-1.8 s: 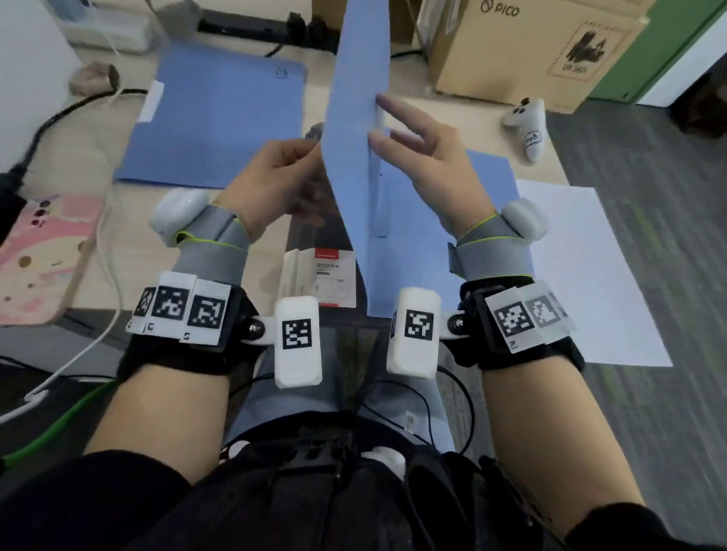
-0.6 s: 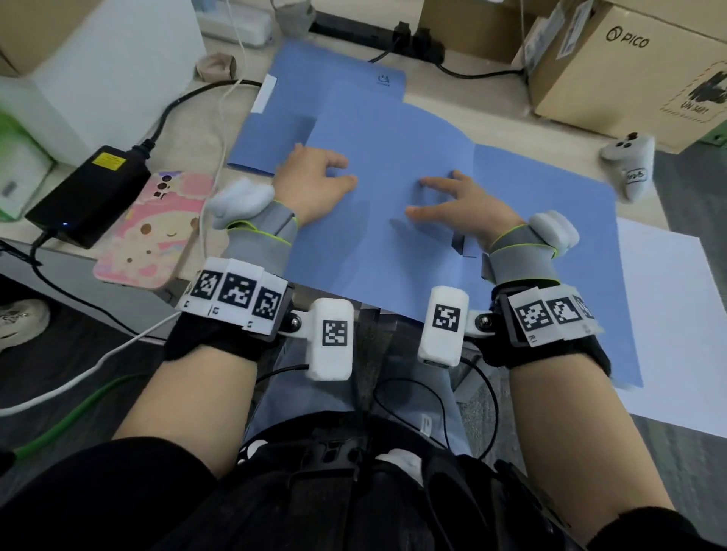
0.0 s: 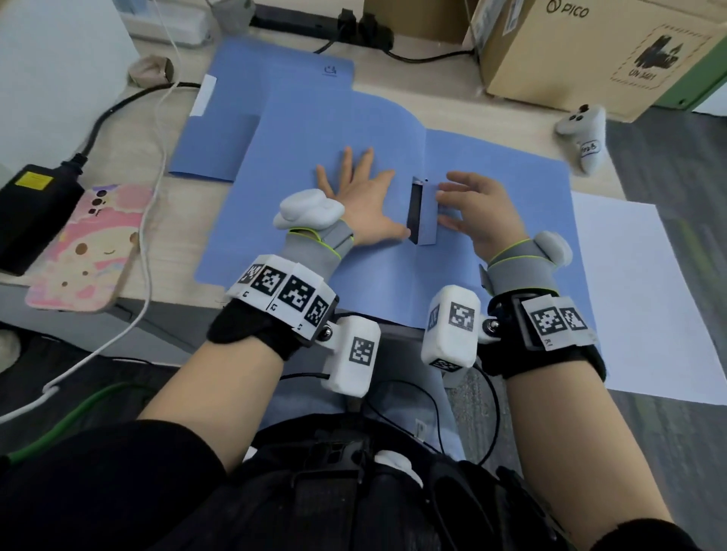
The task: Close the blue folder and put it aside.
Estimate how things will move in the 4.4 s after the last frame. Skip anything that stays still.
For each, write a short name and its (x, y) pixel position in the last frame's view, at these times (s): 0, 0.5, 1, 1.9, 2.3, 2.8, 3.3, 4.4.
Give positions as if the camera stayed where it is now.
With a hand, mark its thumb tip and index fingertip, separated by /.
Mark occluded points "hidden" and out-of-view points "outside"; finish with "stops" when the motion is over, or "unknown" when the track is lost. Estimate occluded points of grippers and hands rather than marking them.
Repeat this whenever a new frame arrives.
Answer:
white paper sheet: (636, 293) (636, 293) (636, 293) (636, 293) (636, 293) (639, 291) (647, 281) (674, 257)
left hand: (408, 233)/(390, 171) (419, 265)/(394, 175) (416, 265)/(392, 177) (567, 264)/(576, 241) (610, 292)/(621, 289) (599, 294)/(613, 284) (665, 281)/(627, 297) (534, 237)/(540, 241)
right hand: (438, 197)/(446, 180) (425, 223)/(416, 192) (405, 226)/(408, 196) (618, 267)/(603, 261) (632, 305)/(692, 310) (666, 319)/(708, 302) (643, 303)/(646, 290) (720, 301)/outside

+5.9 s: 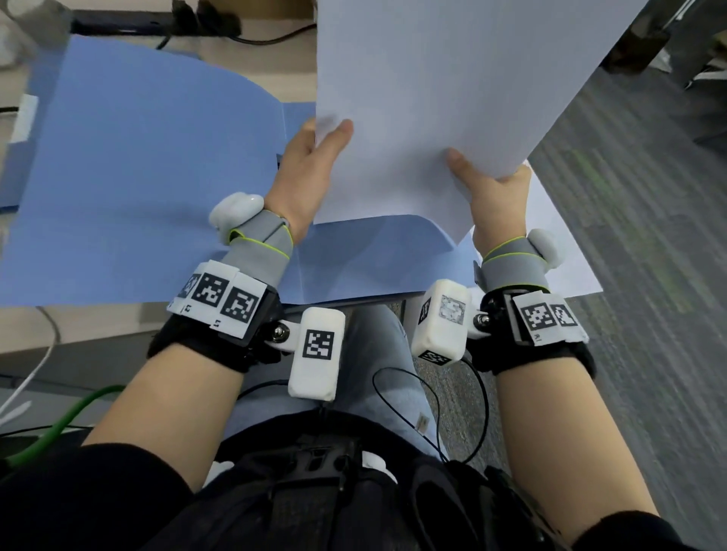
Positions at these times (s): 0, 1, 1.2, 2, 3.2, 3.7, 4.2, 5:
blue folder: (267, 182) (267, 182) (267, 182) (264, 201) (271, 201) (270, 204) (252, 179) (376, 149)
white paper sheet: (437, 91) (353, 166) (344, 171) (343, 184) (342, 194) stops
left hand: (357, 114)/(352, 114) (258, 194)/(263, 193) (253, 193)/(258, 186) (258, 205)/(272, 193) (152, 199)/(172, 177) outside/(3, 213) outside (270, 208)/(303, 190)
right hand: (443, 156)/(457, 150) (393, 202)/(416, 197) (380, 207)/(401, 201) (376, 212)/(399, 207) (245, 220)/(267, 221) (185, 197)/(235, 198) (184, 178)/(239, 198) (368, 166)/(356, 158)

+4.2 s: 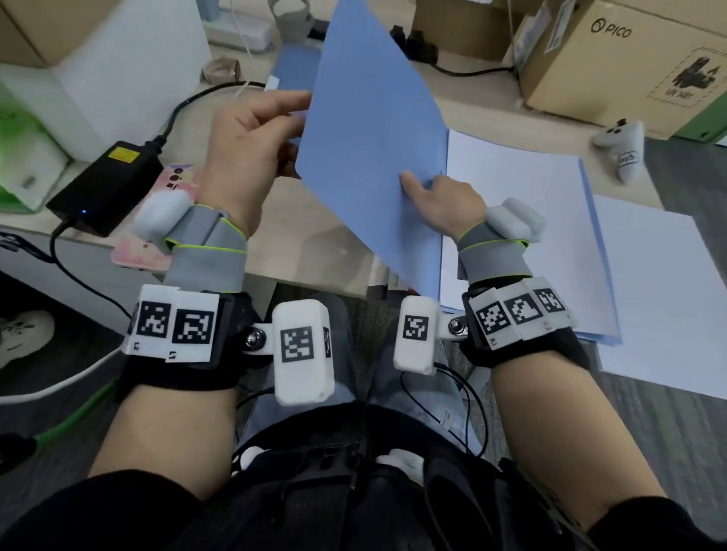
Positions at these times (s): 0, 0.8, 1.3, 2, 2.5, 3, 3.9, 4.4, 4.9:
blue folder: (426, 187) (575, 197) (545, 232) (522, 235) (524, 225) (518, 191) (502, 200) (497, 192) (484, 179)
white label strip: hidden (415, 164) (415, 164) (415, 164) (415, 164) (419, 133) (398, 172) (406, 146) (393, 152)
left hand: (302, 129)/(329, 104) (471, 218)/(503, 211) (485, 230)/(499, 231) (476, 227)/(486, 232) (476, 226)/(491, 234) (402, 127)/(419, 107) (429, 148)/(422, 168) (388, 166)/(391, 164) (398, 141)/(401, 151)
right hand: (405, 172)/(426, 201) (594, 207)/(584, 198) (661, 258)/(640, 262) (588, 241)/(598, 242) (577, 239)/(584, 224) (573, 227)/(588, 200) (553, 232)/(566, 208) (544, 229)/(561, 206) (527, 218)/(542, 193)

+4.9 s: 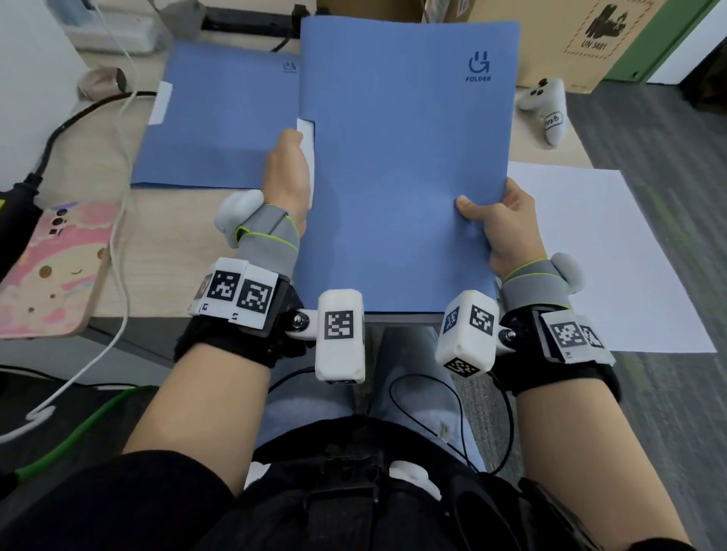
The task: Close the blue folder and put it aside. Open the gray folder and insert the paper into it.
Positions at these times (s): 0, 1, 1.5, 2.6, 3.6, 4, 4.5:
blue folder: (403, 170) (264, 130) (236, 114) (224, 109) stops
white label strip: (306, 153) (174, 116) (152, 90) (157, 97) stops
translucent gray folder: (352, 175) (352, 175) (352, 175) (352, 175) (417, 221) (436, 201) (478, 213)
left hand: (303, 144)/(305, 156) (167, 158)/(188, 147) (138, 130)/(158, 132) (288, 128)/(270, 121) (365, 206)/(334, 162) (371, 181)/(326, 121) (407, 194)/(373, 143)
right hand: (454, 205)/(464, 178) (315, 141)/(313, 126) (258, 112)/(286, 119) (317, 119)/(314, 108) (473, 225)/(497, 201) (498, 201)/(526, 176) (558, 217)/(578, 197)

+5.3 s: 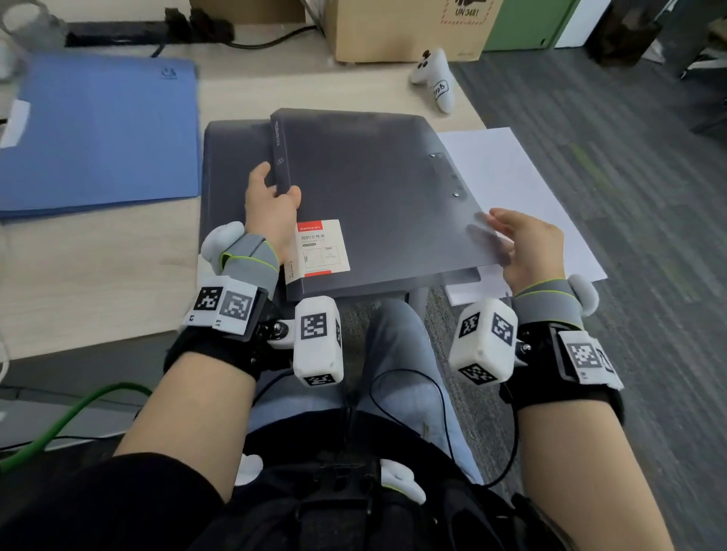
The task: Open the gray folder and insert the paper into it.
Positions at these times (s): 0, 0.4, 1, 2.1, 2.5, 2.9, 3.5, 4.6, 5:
translucent gray folder: (381, 199) (391, 189) (343, 153) (235, 215) (265, 211) (277, 212) (271, 215) (289, 213) (289, 213)
left hand: (294, 188)/(266, 163) (301, 193)/(312, 192) (271, 159)/(292, 177) (21, 223)/(39, 218) (46, 232)/(55, 225) (62, 254)/(74, 222) (28, 185)/(58, 231) (162, 140)/(173, 128) (274, 132)/(278, 128)
right hand: (495, 218)/(494, 212) (520, 193)/(496, 174) (366, 112)/(353, 113) (102, 191)/(120, 154) (177, 219)/(231, 161) (176, 227)/(230, 164) (182, 230)/(232, 167) (228, 188)/(253, 163) (333, 148)/(340, 131)

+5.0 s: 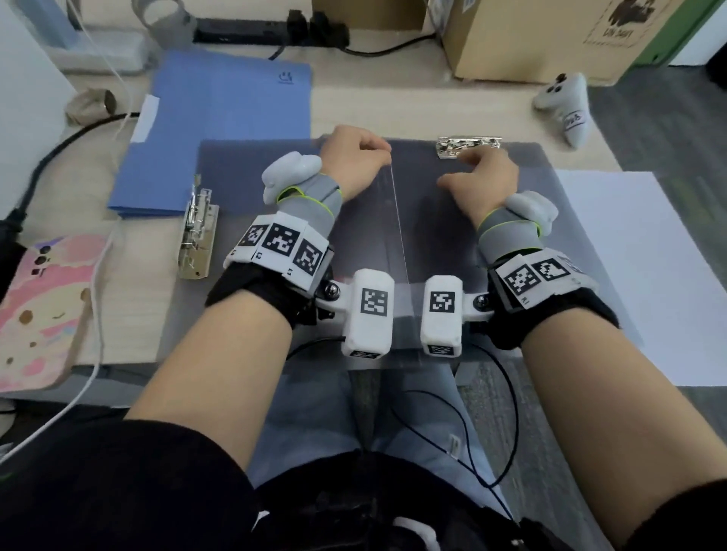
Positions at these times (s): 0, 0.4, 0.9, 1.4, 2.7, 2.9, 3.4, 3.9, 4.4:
left hand: (389, 156)/(392, 150) (432, 151)/(428, 142) (437, 134)/(442, 140) (433, 145)/(436, 145) (514, 135)/(529, 116) (516, 150)/(524, 142) (500, 153)/(518, 153) (498, 153)/(520, 125) (549, 202)/(571, 188)
right hand: (447, 178)/(455, 158) (459, 184)/(527, 145) (466, 186)/(536, 157) (463, 188)/(534, 158) (465, 186)/(532, 156) (466, 188)/(532, 156) (468, 192)/(533, 156) (489, 186)/(545, 156) (568, 215)/(572, 197)

